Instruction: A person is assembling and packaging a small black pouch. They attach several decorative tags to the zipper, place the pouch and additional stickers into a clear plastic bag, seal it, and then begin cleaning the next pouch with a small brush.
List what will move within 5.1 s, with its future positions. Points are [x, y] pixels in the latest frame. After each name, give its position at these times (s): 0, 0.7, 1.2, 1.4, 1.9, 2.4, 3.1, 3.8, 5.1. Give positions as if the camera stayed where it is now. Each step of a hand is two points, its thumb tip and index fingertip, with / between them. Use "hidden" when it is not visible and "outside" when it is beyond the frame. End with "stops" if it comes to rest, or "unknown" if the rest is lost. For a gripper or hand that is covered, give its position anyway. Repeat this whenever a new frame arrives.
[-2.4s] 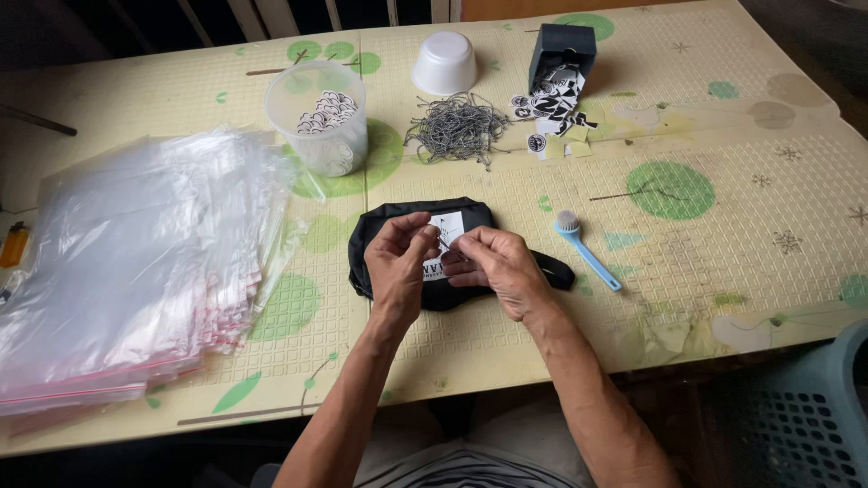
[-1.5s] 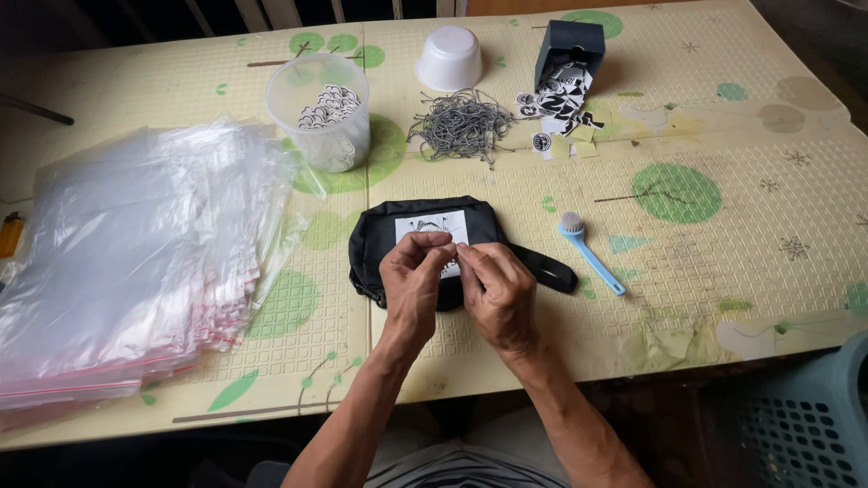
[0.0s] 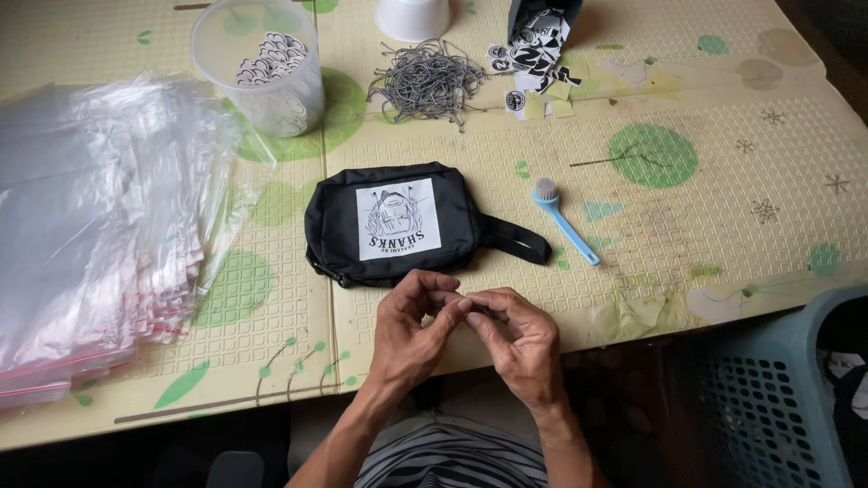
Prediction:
thin gray tag string: [461, 298] [504, 264] [478, 240] [471, 235] [441, 250] [443, 250] [450, 239] [454, 239] [442, 229]
left hand: [467, 301]/[454, 288] [473, 257]/[469, 229] [442, 223]/[450, 217] [440, 224]/[445, 219] [436, 246]/[449, 231] [439, 250]/[451, 233] [440, 240]/[443, 232] [444, 236]/[441, 236] [437, 227]/[436, 229]
right hand: [473, 314]/[467, 301] [508, 260]/[505, 262] [487, 240]/[485, 243] [479, 234]/[479, 238] [451, 260]/[446, 264] [450, 260]/[450, 264] [460, 240]/[457, 239] [458, 241]/[459, 234] [447, 233]/[445, 231]

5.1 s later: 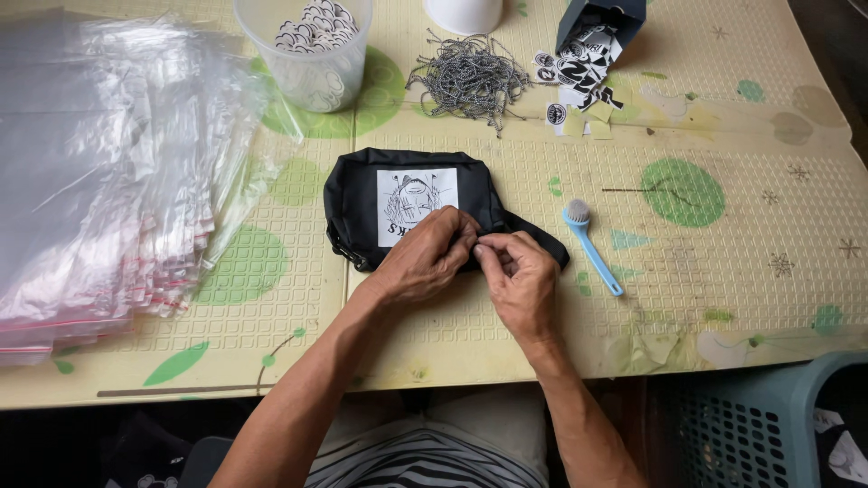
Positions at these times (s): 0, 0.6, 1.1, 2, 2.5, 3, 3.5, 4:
skull and crossbones tag: hidden hidden hidden hidden hidden outside [446, 179] [460, 224]
left hand: [472, 238]/[469, 240] [478, 244]/[474, 221] [405, 101]/[403, 93] outside outside outside [444, 201]/[426, 191] [447, 241]/[455, 236]

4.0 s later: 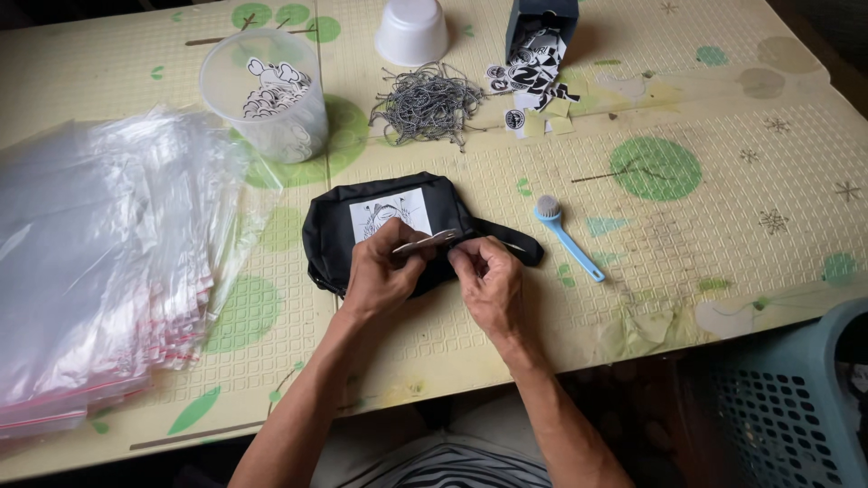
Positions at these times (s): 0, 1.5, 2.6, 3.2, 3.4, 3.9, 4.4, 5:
thin gray tag string: [453, 249] [463, 246] [456, 252] [449, 257] [447, 259] [442, 263] [459, 265] [451, 265]
skull and crossbones tag: [427, 240] [437, 252] [446, 262] [443, 272] [440, 238] [434, 253] stops
left hand: [419, 257]/[424, 252] [431, 255]/[443, 246] [437, 251]/[437, 224] [443, 261]/[438, 257] [442, 261]/[439, 261] [440, 276]/[443, 256] [439, 266]/[438, 270] [437, 259]/[437, 259]
right hand: [455, 251]/[455, 257] [456, 247]/[454, 251] [457, 256]/[451, 256] [448, 257]/[450, 254] [451, 252]/[446, 252] [451, 259]/[447, 261] [469, 254]/[459, 254] [466, 270]/[450, 260]

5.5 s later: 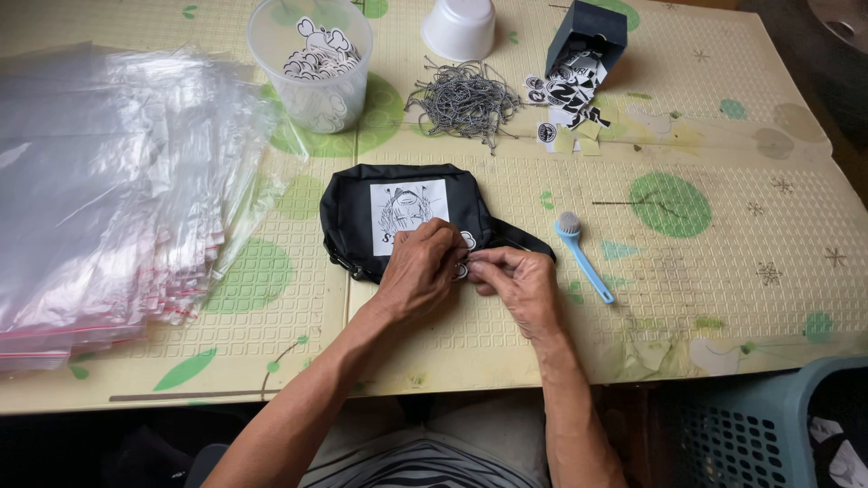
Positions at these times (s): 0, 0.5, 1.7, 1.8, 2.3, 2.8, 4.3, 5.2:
right hand: [474, 266]/[469, 256] [470, 266]/[471, 262] [469, 266]/[469, 264] [469, 266]/[469, 263] [469, 264]/[468, 265] [468, 260]/[469, 263] [481, 276]/[481, 281] [473, 257]/[467, 260]

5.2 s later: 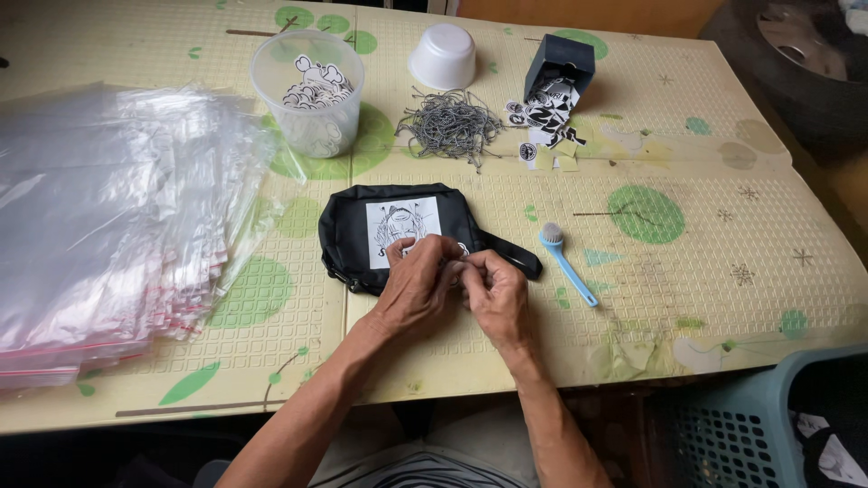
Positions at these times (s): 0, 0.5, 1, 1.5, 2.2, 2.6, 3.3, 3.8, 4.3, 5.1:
thin gray tag string: [461, 264] [470, 263] [473, 270] [476, 285] [465, 284] [460, 275] stops
left hand: [461, 266]/[458, 259] [462, 286]/[464, 271] [460, 272]/[461, 270] [459, 274]/[458, 272] [458, 272]/[459, 273] [458, 274]/[458, 271] [459, 273]/[457, 269] [460, 269]/[454, 269] [460, 276]/[460, 275] [460, 262]/[455, 248]
right hand: [464, 267]/[458, 270] [470, 265]/[466, 271] [473, 267]/[477, 259] [493, 266]/[487, 262] [468, 285]/[459, 291] [461, 282]/[463, 284] [472, 264]/[467, 267] [472, 272]/[469, 273] [475, 272]/[465, 275] [477, 272]/[470, 270]

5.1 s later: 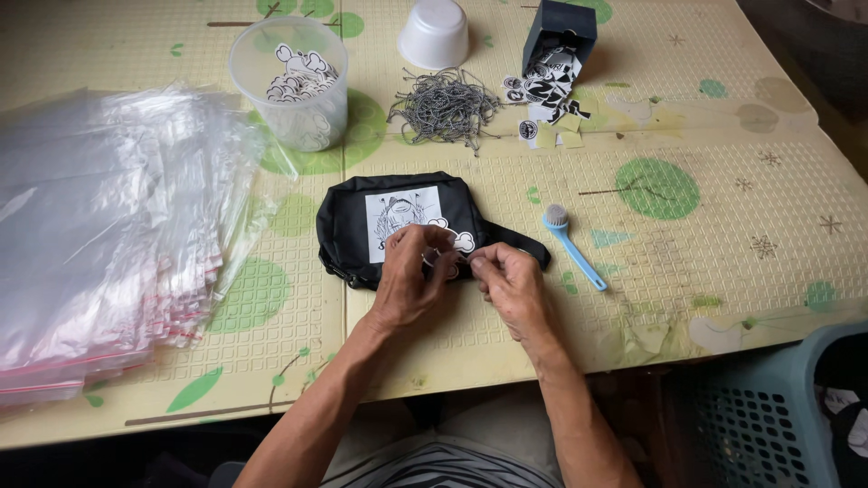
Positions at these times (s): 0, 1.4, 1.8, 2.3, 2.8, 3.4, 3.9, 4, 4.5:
small blue brush: [572, 248] [587, 214] [595, 218] [595, 218] [595, 218] [595, 218] [595, 218] [595, 218] hidden
white rectangular lettered sticker: hidden hidden hidden hidden [557, 68] [571, 49] [551, 92] [550, 92] [487, 192]
left hand: [457, 253]/[450, 239] [477, 296]/[444, 216] [474, 295]/[440, 217] [474, 292]/[440, 218] [474, 289]/[437, 219] [471, 288]/[438, 221] [473, 293]/[439, 223] [473, 293]/[439, 224] [435, 222]/[428, 203]
right hand: [476, 261]/[469, 259] [594, 239]/[587, 230] [608, 118]/[599, 116] [539, 119]/[519, 102] [570, 81]/[558, 60] [589, 64]/[583, 51] [572, 90]/[562, 90] [565, 88]/[562, 90] [498, 174]/[497, 164]

